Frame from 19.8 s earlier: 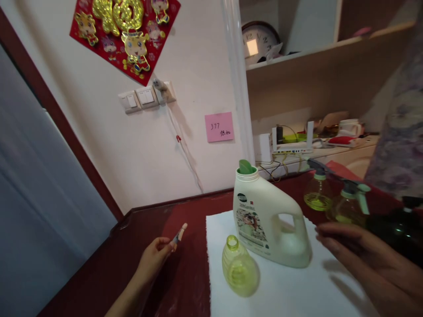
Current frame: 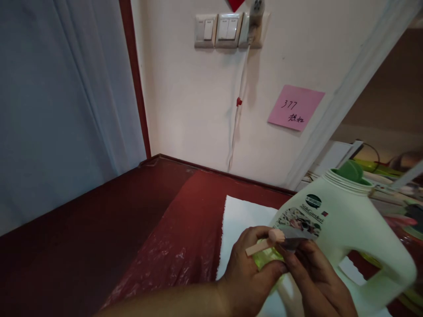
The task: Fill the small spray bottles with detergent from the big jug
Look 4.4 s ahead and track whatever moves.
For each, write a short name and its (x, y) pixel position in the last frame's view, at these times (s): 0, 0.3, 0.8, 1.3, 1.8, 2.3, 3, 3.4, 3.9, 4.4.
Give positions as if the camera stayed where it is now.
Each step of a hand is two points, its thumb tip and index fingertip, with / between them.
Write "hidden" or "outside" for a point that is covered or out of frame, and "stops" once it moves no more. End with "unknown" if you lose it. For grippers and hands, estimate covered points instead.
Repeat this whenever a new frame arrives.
grey and peach spray head with tube: (286, 241) (285, 240) (282, 243) (284, 232) (286, 235) (280, 230) (276, 223) (284, 227) (289, 231) (289, 234)
left hand: (286, 264)/(280, 237) (287, 263)/(283, 238) (283, 263)/(277, 237) (284, 260)/(281, 230) (286, 263)/(280, 237) (267, 248)/(251, 216) (275, 239)/(282, 236) (293, 235)/(302, 225) (291, 232)/(305, 229) (291, 232)/(306, 230)
right hand: (285, 252)/(280, 239) (285, 253)/(280, 241) (287, 258)/(286, 233) (281, 243)/(273, 231) (280, 246)/(273, 234) (275, 240)/(277, 241) (277, 239)/(287, 244) (276, 242)/(288, 244) (276, 242)/(284, 240) (273, 242)/(286, 245)

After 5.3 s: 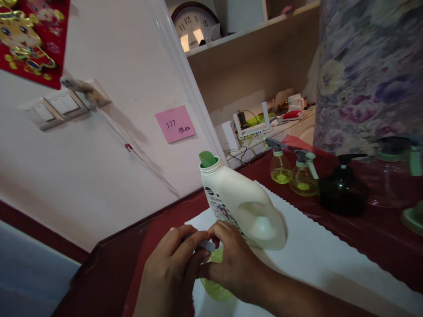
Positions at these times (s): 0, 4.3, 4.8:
grey and peach spray head with tube: (206, 244) (375, 175) (375, 175)
ribbed yellow spray bottle: (217, 276) (368, 218) (368, 218)
right hand: (202, 266)/(207, 248) (420, 222)/(420, 207) (328, 311)/(321, 290)

